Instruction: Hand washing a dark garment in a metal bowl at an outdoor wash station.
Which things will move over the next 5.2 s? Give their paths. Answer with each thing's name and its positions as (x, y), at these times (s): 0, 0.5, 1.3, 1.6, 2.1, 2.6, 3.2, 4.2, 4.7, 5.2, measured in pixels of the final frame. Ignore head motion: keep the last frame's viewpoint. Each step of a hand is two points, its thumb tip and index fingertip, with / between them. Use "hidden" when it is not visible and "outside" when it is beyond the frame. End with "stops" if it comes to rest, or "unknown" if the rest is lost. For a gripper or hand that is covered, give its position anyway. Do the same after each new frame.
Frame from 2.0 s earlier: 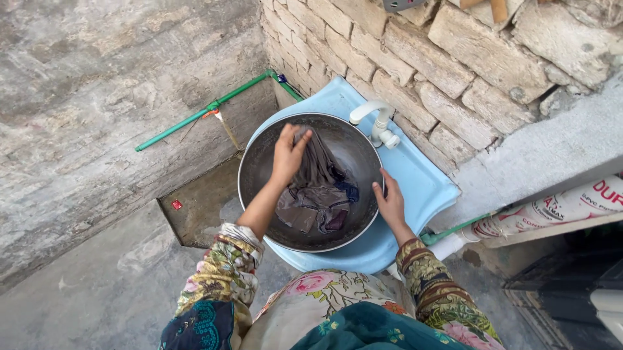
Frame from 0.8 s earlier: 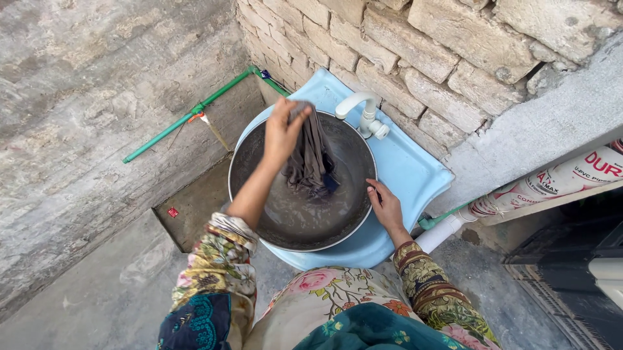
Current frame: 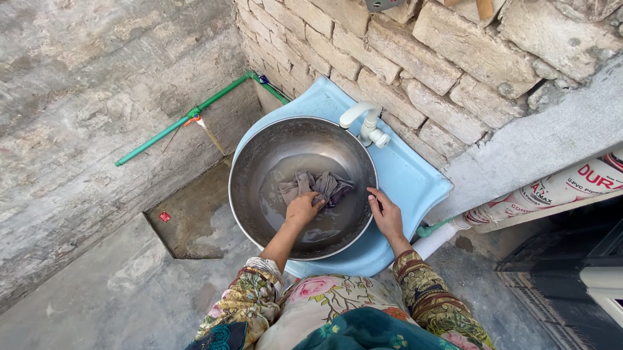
dark grey garment: (316, 189) (315, 189) (305, 197) (305, 197) (301, 199) (302, 200) (309, 192) (313, 191) (310, 173) (324, 111)
left hand: (324, 201)/(318, 194) (319, 208)/(317, 199) (269, 207)/(260, 201) (270, 208)/(261, 202) (272, 208)/(263, 202) (274, 206)/(263, 203) (269, 204)/(262, 204) stops
right hand: (370, 197)/(370, 188) (368, 196)/(368, 187) (367, 196)/(367, 187) (367, 196)/(366, 188) (321, 189)/(319, 181) (294, 178)/(296, 176) (313, 197)/(321, 177) (314, 196)/(329, 179) (311, 134)/(315, 134) (325, 12)/(327, 18)

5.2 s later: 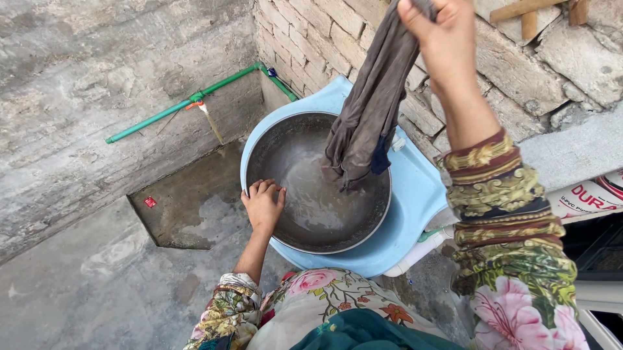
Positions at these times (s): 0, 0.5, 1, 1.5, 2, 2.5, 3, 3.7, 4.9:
dark grey garment: (370, 102) (354, 133) (333, 174) (330, 181) (327, 180) (322, 184) (323, 182) (323, 184) (334, 185)
left hand: (284, 191)/(278, 189) (283, 191)/(278, 191) (281, 193)/(275, 192) (281, 195)/(275, 195) (281, 194)/(275, 193) (281, 193)/(275, 193) (280, 192)/(274, 192) (280, 193)/(275, 192) (297, 210)/(293, 210)
right hand: (402, 3)/(401, 9) (374, 71)/(376, 76) (325, 192)/(341, 162) (324, 202)/(339, 176) (324, 200)/(337, 175) (331, 173)/(341, 164) (326, 192)/(334, 177) (326, 193)/(336, 180) (333, 193)/(339, 188)

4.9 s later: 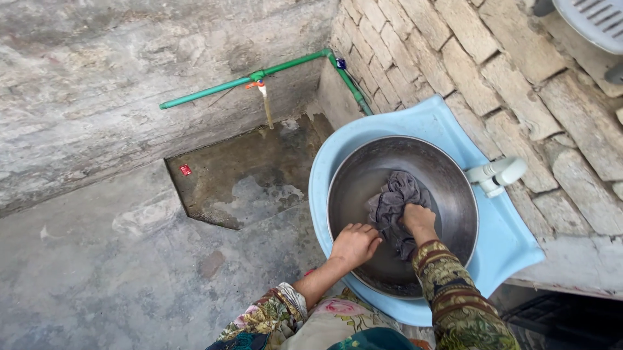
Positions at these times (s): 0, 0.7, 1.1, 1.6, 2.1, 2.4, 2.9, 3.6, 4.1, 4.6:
dark grey garment: (399, 206) (401, 206) (425, 220) (537, 201) (526, 178) (463, 206) (412, 207) (399, 209) (410, 209) (401, 214)
left hand: (380, 241)/(374, 240) (383, 233)/(385, 227) (360, 223)/(370, 207) (346, 215)/(348, 197) (347, 215)/(351, 200) (350, 216)/(354, 202) (351, 215)/(353, 202) (349, 217)/(351, 205) (355, 218)/(354, 206) (356, 220)/(355, 208)
right hand: (402, 218)/(408, 213) (415, 212)/(422, 202) (467, 188)/(464, 185) outside (620, 93)/(615, 77) (494, 156)/(490, 143) (396, 217)/(410, 194) (400, 191)/(412, 199) (434, 194)/(446, 177) (395, 217)/(406, 204)

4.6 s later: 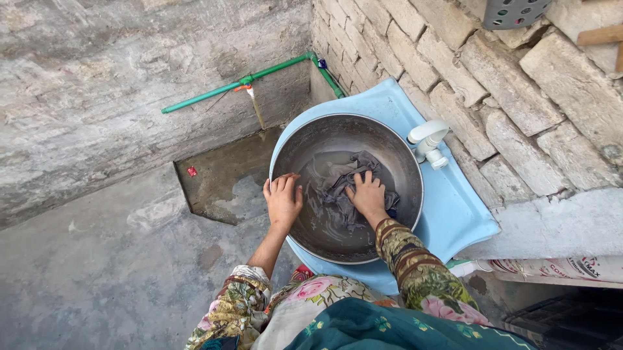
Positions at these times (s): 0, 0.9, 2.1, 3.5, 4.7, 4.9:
dark grey garment: (352, 187) (356, 185) (360, 187) (367, 180) (360, 188) (361, 186)
right hand: (347, 190)/(358, 177) (353, 198)/(363, 195) (339, 213)/(331, 204) (392, 127)/(386, 129) (374, 145)/(377, 148) (352, 184)/(356, 175)

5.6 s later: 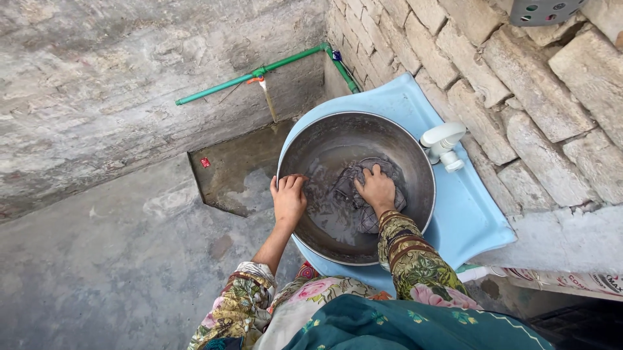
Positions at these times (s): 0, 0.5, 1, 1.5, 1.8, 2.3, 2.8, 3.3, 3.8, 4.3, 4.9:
dark grey garment: (368, 192) (369, 189) (351, 195) (353, 195) (358, 198) (353, 188) (348, 182) (358, 197) (371, 193) (354, 195) (361, 191)
right hand: (355, 181)/(365, 172) (396, 161)/(403, 153) (351, 175)/(375, 165) (358, 167)/(374, 180) (361, 176)/(378, 172) (355, 229)/(354, 195) (364, 203)/(356, 193) (357, 179)/(357, 162) (326, 182)/(328, 166) (338, 153)/(345, 155) (368, 182)/(384, 194)

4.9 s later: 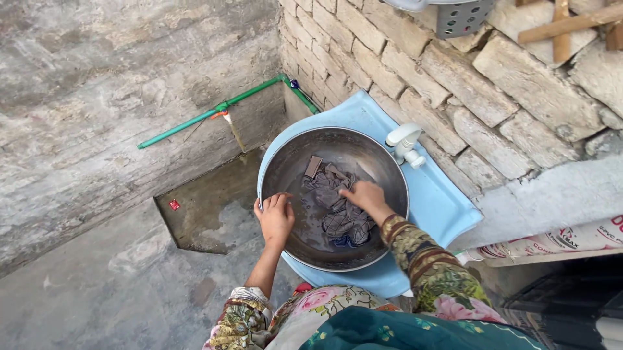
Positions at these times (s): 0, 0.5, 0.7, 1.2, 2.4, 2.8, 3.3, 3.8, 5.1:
dark grey garment: (339, 202) (347, 197) (346, 198) (339, 200) (382, 127) (366, 163) (343, 199) stops
right hand: (344, 192)/(360, 201) (382, 176)/(376, 177) (368, 199)/(374, 201) (363, 201)/(367, 194) (423, 54)/(406, 16) (376, 121)/(367, 114) (341, 192)/(344, 178) (335, 192)/(344, 178) (353, 178)/(356, 168)

